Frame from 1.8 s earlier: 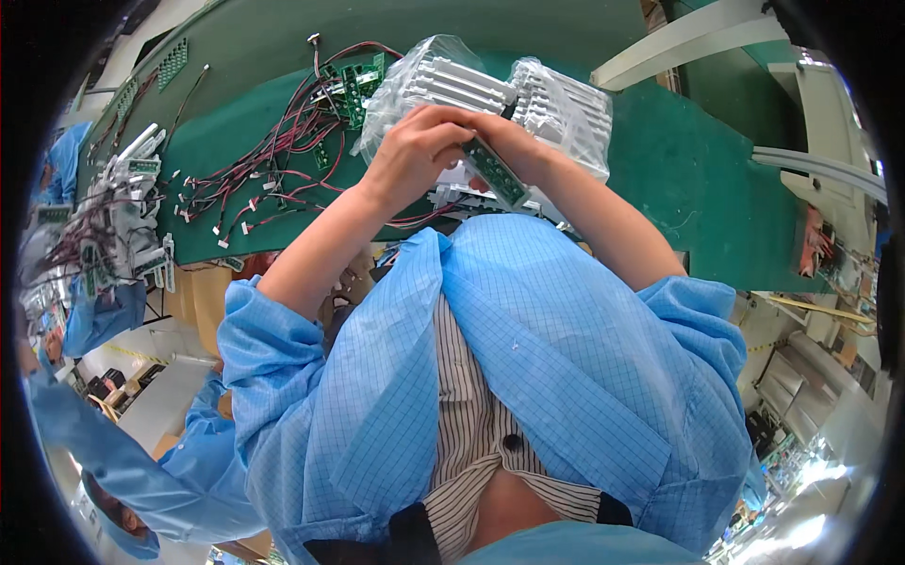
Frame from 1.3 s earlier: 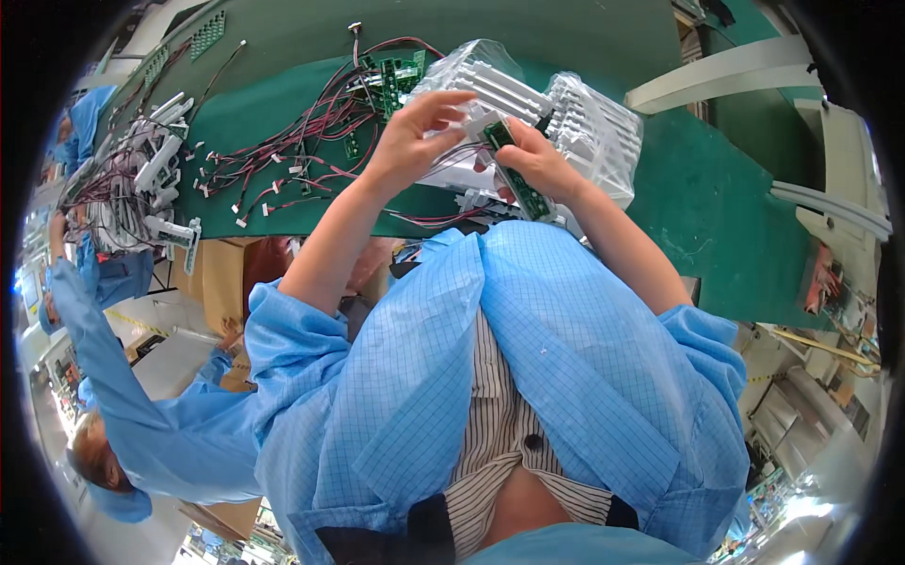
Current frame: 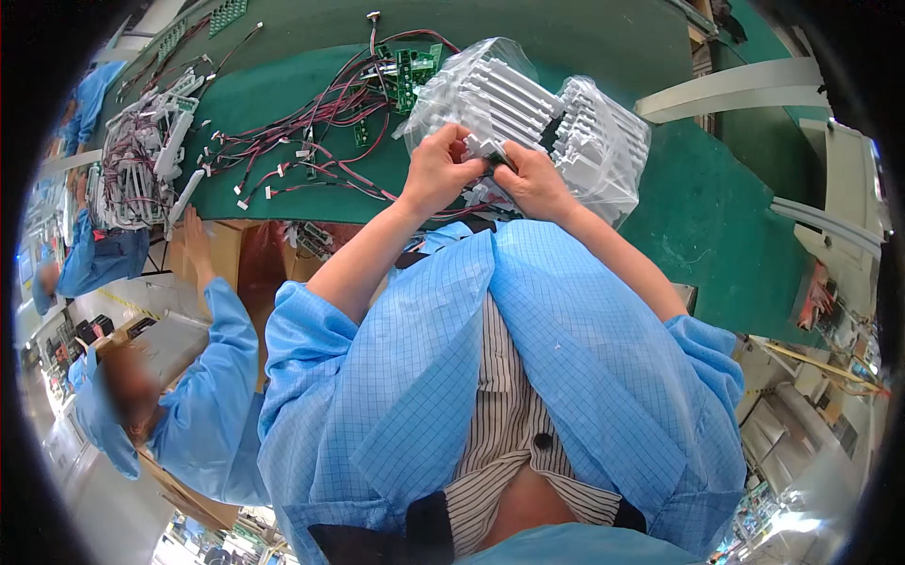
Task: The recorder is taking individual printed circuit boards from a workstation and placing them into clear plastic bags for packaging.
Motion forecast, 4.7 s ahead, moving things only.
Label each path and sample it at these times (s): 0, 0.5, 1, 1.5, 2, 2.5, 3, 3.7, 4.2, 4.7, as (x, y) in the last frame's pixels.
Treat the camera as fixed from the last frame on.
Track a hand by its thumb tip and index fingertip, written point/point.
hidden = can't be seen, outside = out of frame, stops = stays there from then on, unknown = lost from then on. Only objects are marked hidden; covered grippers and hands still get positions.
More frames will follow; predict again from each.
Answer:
green circuit board with wires: (495, 165) (485, 164) (497, 211) hidden hidden hidden hidden hidden hidden hidden
white plastic housing: (488, 148) (478, 152) (486, 204) (477, 201) stops
green circuit board with wires: hidden hidden hidden (416, 77) outside (475, 95) (530, 150) (533, 166) stops
white plastic housing: hidden hidden hidden (519, 83) (524, 92) (541, 91) (529, 116) (548, 157) (535, 153) (533, 158)
left hand: (482, 162)/(475, 146) (476, 167)/(467, 151) (454, 233)/(455, 219) (400, 74)/(416, 59) (395, 16)/(393, 4) (463, 114)/(463, 94) (483, 136)/(505, 118) (491, 162)/(500, 149) (481, 151)/(492, 138) (485, 160)/(497, 145)
right hand: (499, 169)/(504, 167) (491, 167)/(493, 166) (497, 219)/(497, 207) (526, 104)/(529, 103) (539, 105)/(539, 87) (549, 105)/(552, 93) (539, 112)/(513, 120) (544, 141)/(518, 151) (518, 137)/(497, 143) (520, 138)/(500, 145)

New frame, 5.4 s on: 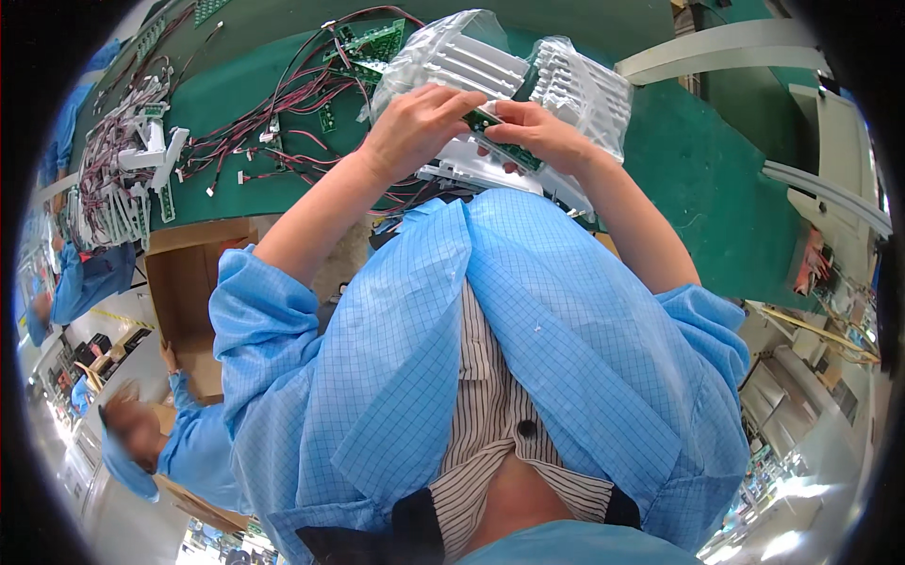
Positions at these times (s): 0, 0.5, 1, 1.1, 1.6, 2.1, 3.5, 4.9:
green circuit board with wires: (502, 143) (476, 116) (471, 119) (469, 120) (469, 155) hidden hidden hidden
white plastic housing: (503, 129) (477, 101) (459, 106) (458, 107) (456, 145) (474, 170) stops
green circuit board with wires: hidden hidden hidden hidden hidden (382, 68) (517, 111) (506, 133)
white plastic housing: hidden hidden hidden hidden hidden (482, 52) (525, 101) (519, 129)
left hand: (468, 129)/(484, 102) (450, 112)/(445, 89) (462, 124)/(457, 100) (460, 121)/(456, 100) (454, 163)/(452, 148) (381, 64)/(377, 55) (477, 104)/(497, 91) (485, 133)/(499, 103)
right hand: (487, 132)/(480, 131) (490, 133)/(489, 127) (477, 126)/(491, 133) (475, 127)/(494, 134) (472, 158)/(484, 158) (489, 68)/(498, 62) (497, 73)/(484, 85) (495, 116)/(468, 102)

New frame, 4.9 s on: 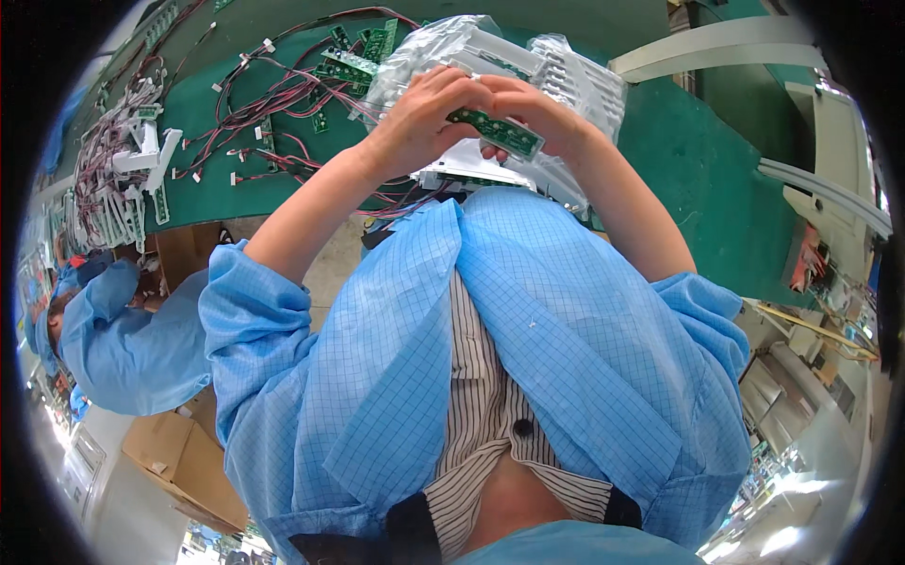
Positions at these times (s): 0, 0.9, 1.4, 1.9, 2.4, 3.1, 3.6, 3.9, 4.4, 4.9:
green circuit board with wires: (496, 131) (458, 124) (458, 125) (446, 107) (475, 180) (492, 177) (505, 174) stops
white plastic housing: (509, 127) (457, 105) (445, 103) (438, 94) (456, 169) (475, 164) stops
green circuit board with wires: hidden hidden hidden hidden hidden (420, 32) (405, 24) outside (457, 128) (471, 108)
white plastic housing: hidden hidden hidden hidden hidden (495, 58) (529, 78) (502, 88) (492, 92) (501, 97)
left hand: (475, 132)/(489, 101) (430, 107)/(428, 93) (434, 109)/(437, 99) (431, 111)/(425, 106) (377, 203)/(402, 200) (404, 33)/(415, 19) (399, 17)/(393, 5) (396, 0)/outside (428, 148)/(437, 119) (432, 121)/(435, 115)
right hand: (485, 115)/(458, 101) (477, 133)/(465, 114) (462, 117)/(474, 130) (447, 114)/(468, 123) (502, 182)/(491, 170) (507, 71)/(516, 51) (521, 71)/(528, 81) (503, 80)/(490, 75) (488, 94)/(477, 89) (498, 82)/(487, 91)

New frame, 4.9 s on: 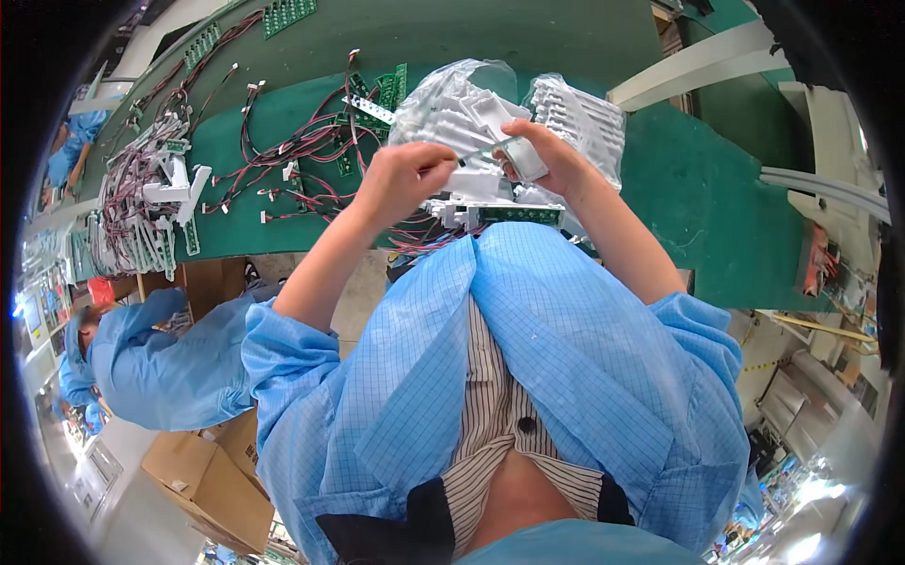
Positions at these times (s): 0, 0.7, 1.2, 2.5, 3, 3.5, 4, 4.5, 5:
green circuit board with wires: (484, 151) (481, 161) (501, 171) (496, 187) (479, 167) (495, 179) (471, 162) (474, 214) (477, 195)
white plastic housing: (511, 138) (491, 150) (507, 160) (499, 175) (477, 152) (479, 160) (462, 151) (463, 199) (462, 191)
left hand: (449, 166)/(452, 159) (448, 159)/(457, 136) (463, 176)/(473, 155) (464, 190)/(474, 165) (448, 160)/(452, 139) (457, 167)/(457, 148) (451, 164)/(446, 144) (458, 224)/(460, 200) (358, 115)/(342, 117)
right hand: (507, 126)/(498, 133) (498, 132)/(479, 153) (495, 141)/(479, 154) (489, 180)/(476, 171) (487, 178)/(485, 168) (481, 171)/(486, 175) (470, 166)/(483, 168) (475, 214)/(487, 206) (485, 204)/(503, 194)

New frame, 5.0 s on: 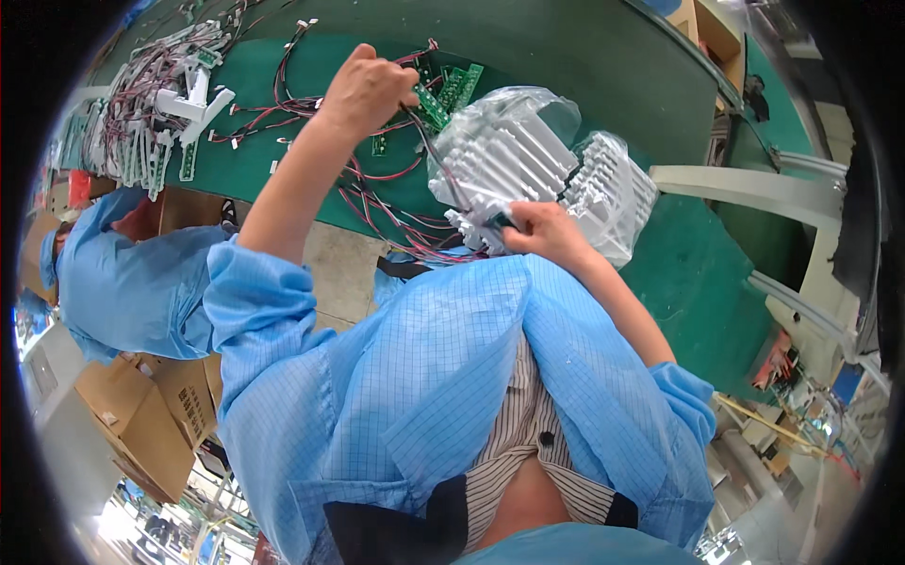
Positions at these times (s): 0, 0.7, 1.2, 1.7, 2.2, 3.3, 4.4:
green circuit board with wires: (502, 220) hidden hidden hidden (547, 266) stops
white plastic housing: (489, 212) (503, 214) (513, 230) stops
green circuit board with wires: hidden (426, 71) (423, 69) (528, 49) (564, 171) (572, 209) (573, 209)
white plastic housing: hidden hidden (555, 138) (580, 140) (589, 183) (573, 190) (570, 191)
left hand: (416, 98)/(398, 94) (348, 185)/(365, 171) (407, 85)/(421, 77) (466, 44)/(484, 32) (539, 141)/(534, 130) (530, 187)/(559, 175) (529, 185)/(552, 174)
right hand: (509, 233)/(528, 229) (515, 239)/(519, 225) (548, 153)/(560, 139) (576, 137)/(570, 132) (592, 190)/(568, 175) (574, 171)/(544, 175) (565, 169)/(541, 168)

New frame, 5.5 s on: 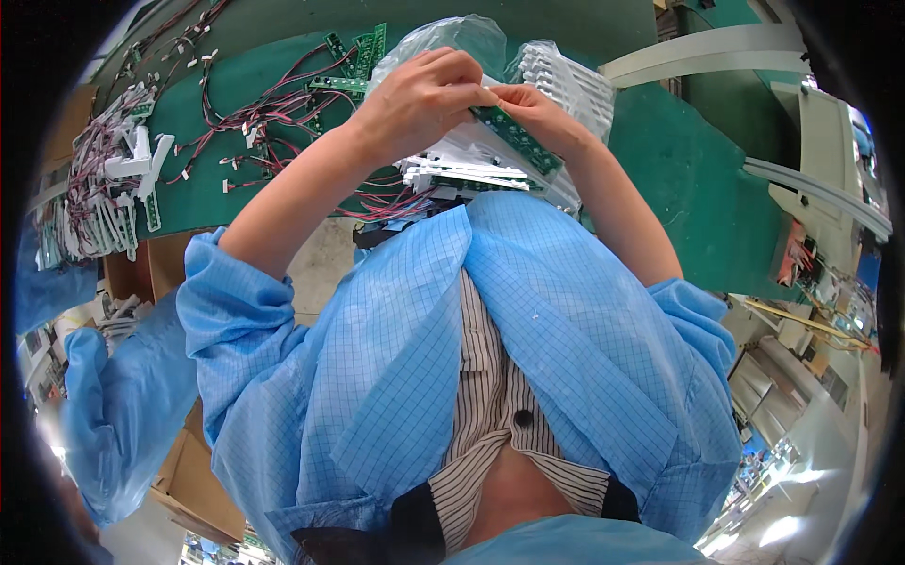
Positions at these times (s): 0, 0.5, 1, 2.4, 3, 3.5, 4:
green circuit board with wires: (516, 137) (506, 138) (501, 130) (496, 139) (483, 121) (458, 113) (451, 115)
white plastic housing: (523, 130) (499, 111) (503, 113) (494, 122) (468, 93) (446, 92) (440, 95)
left hand: (472, 114)/(493, 99) (461, 133)/(476, 113) (457, 130)/(471, 109) (465, 130)/(483, 111) (438, 103)/(434, 82) (440, 115)/(433, 95) (436, 124)/(427, 114)
right hand: (487, 101)/(462, 101) (503, 96)/(475, 112) (487, 92)/(462, 107) (484, 127)/(469, 109) (470, 111)/(461, 105) (461, 116)/(469, 124) (456, 116)/(466, 124)

